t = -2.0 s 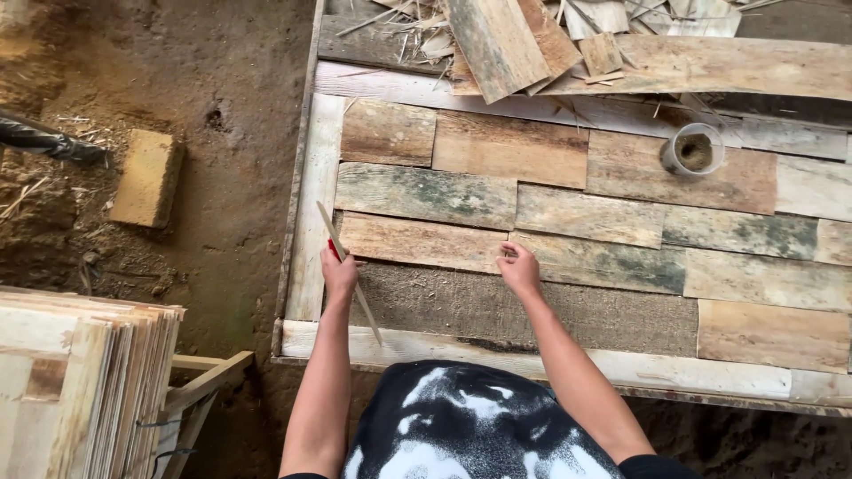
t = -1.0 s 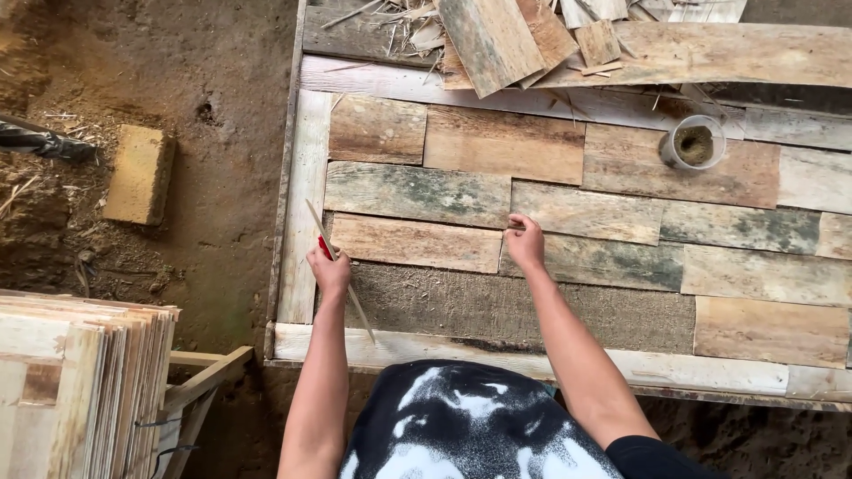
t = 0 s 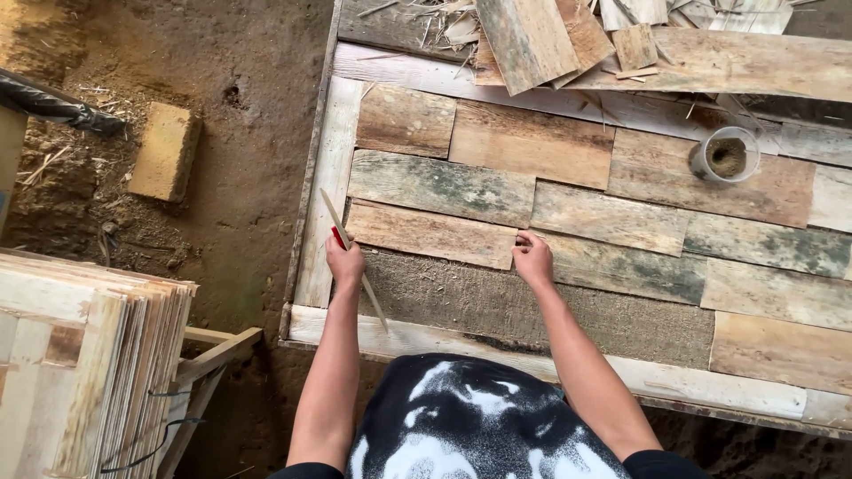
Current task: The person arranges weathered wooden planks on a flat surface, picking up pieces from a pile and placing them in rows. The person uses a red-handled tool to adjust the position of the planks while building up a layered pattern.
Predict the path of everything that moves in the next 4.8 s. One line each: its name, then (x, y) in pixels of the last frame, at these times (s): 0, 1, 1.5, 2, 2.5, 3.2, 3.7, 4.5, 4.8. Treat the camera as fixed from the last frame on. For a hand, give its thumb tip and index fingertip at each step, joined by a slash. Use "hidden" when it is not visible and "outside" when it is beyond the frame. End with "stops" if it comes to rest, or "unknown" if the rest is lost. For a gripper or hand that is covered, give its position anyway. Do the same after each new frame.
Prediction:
red-handled knife with thin wood strip: (341, 239) (336, 238) (390, 232) (478, 255) (501, 246) (515, 247) (486, 243) (452, 252) (451, 253)
gray plank with dark green stains: (442, 188) (442, 188) (442, 188) (442, 188) (442, 188) (442, 188) (442, 188) (446, 188) (466, 184)
pale beige plank with gray streaks: (608, 218) (608, 218) (608, 218) (608, 218) (608, 218) (601, 220) (619, 196) (553, 136) (553, 136)
left hand: (355, 247)/(352, 242) (351, 246)/(348, 239) (398, 242)/(405, 236) (487, 270)/(492, 264) (513, 257)/(508, 254) (524, 262)/(520, 258) (503, 251)/(497, 250) (460, 267)/(462, 263) (458, 265)/(460, 261)
right hand: (511, 251)/(515, 234) (516, 250)/(518, 233) (547, 283)/(544, 275) (650, 294)/(654, 286) (665, 252)/(692, 247) (665, 247)/(679, 248) (712, 230)/(710, 230) (518, 217)/(526, 211) (553, 204)/(554, 198)

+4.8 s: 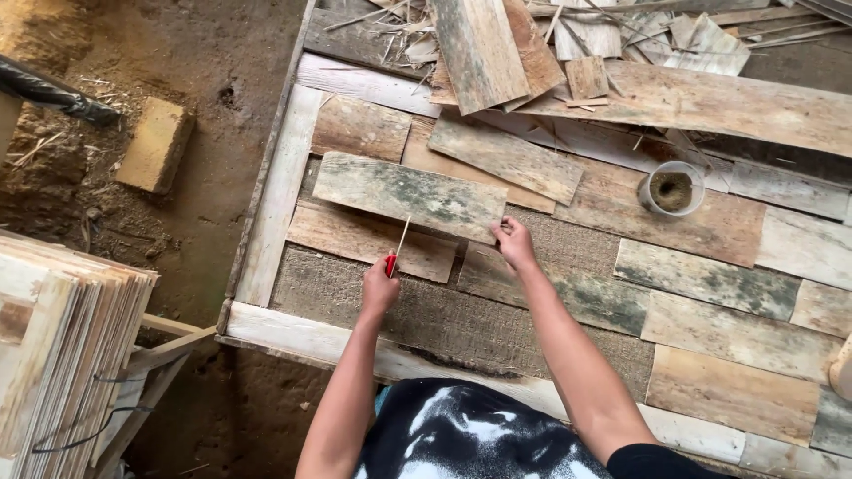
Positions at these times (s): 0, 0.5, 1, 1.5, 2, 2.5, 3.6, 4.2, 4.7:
red-handled knife with thin wood strip: (391, 263) (415, 266) (418, 262) (225, 288) (185, 285) (202, 257) (298, 237) (351, 216) (365, 212)
narrow peach-colored plank: (373, 242) (369, 241) (367, 247) (242, 249) (243, 266) (266, 247) (396, 206) (379, 194) (381, 196)
gray plank with dark green stains: (410, 197) (493, 188) (502, 215) (390, 230) (382, 234) (382, 241) (377, 246) stops
left hand: (397, 275)/(400, 271) (408, 271)/(418, 260) (411, 278)/(421, 251) (287, 276)/(246, 259) (206, 269)/(186, 275) (219, 265)/(205, 266) (313, 239)/(312, 230) (352, 225)/(358, 198) (371, 221)/(363, 195)
right hand: (493, 224)/(495, 218) (568, 243)/(570, 239) (574, 271)/(576, 269) (465, 256)/(469, 252) (463, 263)/(471, 255) (459, 271)/(469, 263) (475, 222)/(478, 220) (531, 182)/(574, 189) (538, 186)/(572, 191)

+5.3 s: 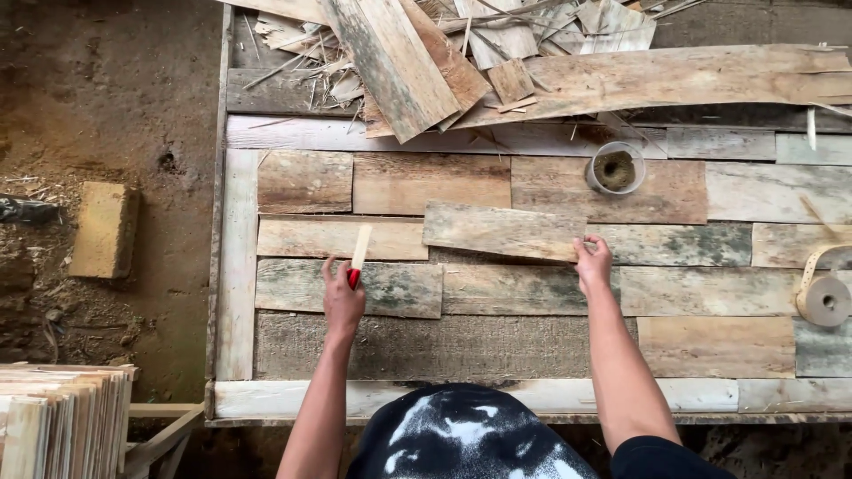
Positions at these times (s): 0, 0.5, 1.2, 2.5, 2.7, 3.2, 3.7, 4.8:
red-handled knife with thin wood strip: (354, 275) (424, 263) (425, 265) (432, 262) (427, 255) (423, 244) (430, 257) (431, 262)
left hand: (359, 282)/(351, 266) (427, 275)/(424, 253) (427, 280)/(427, 252) (437, 274)/(434, 253) (436, 256)/(434, 246) (432, 244)/(426, 224) (435, 269)/(432, 250) (443, 276)/(435, 252)
right hand: (576, 237)/(584, 236) (578, 251)/(582, 242) (572, 259)/(579, 244) (577, 259)/(583, 248) (598, 249)/(592, 237) (589, 242)/(594, 237) (581, 254)/(583, 242) (580, 255)/(587, 242)

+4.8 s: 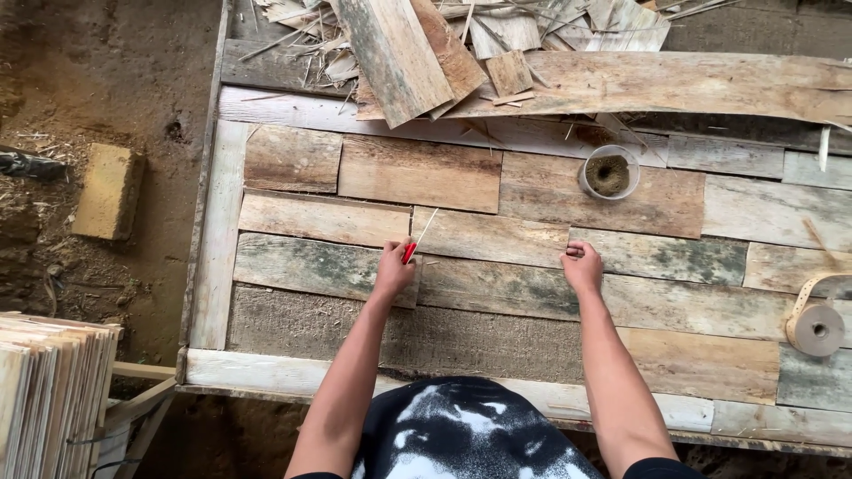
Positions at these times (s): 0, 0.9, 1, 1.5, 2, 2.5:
red-handled knife with thin wood strip: (409, 251) (410, 247) (409, 247) (408, 248) (306, 252) (247, 246)
left hand: (419, 266)/(414, 242) (416, 260)/(415, 243) (416, 260)/(414, 243) (415, 262)/(414, 243) (314, 261)/(314, 255) (251, 257)/(246, 239)
right hand: (560, 258)/(568, 245) (560, 256)/(567, 245) (559, 256)/(567, 245) (557, 255)/(567, 244) (484, 236)/(483, 226) (363, 248)/(356, 218)

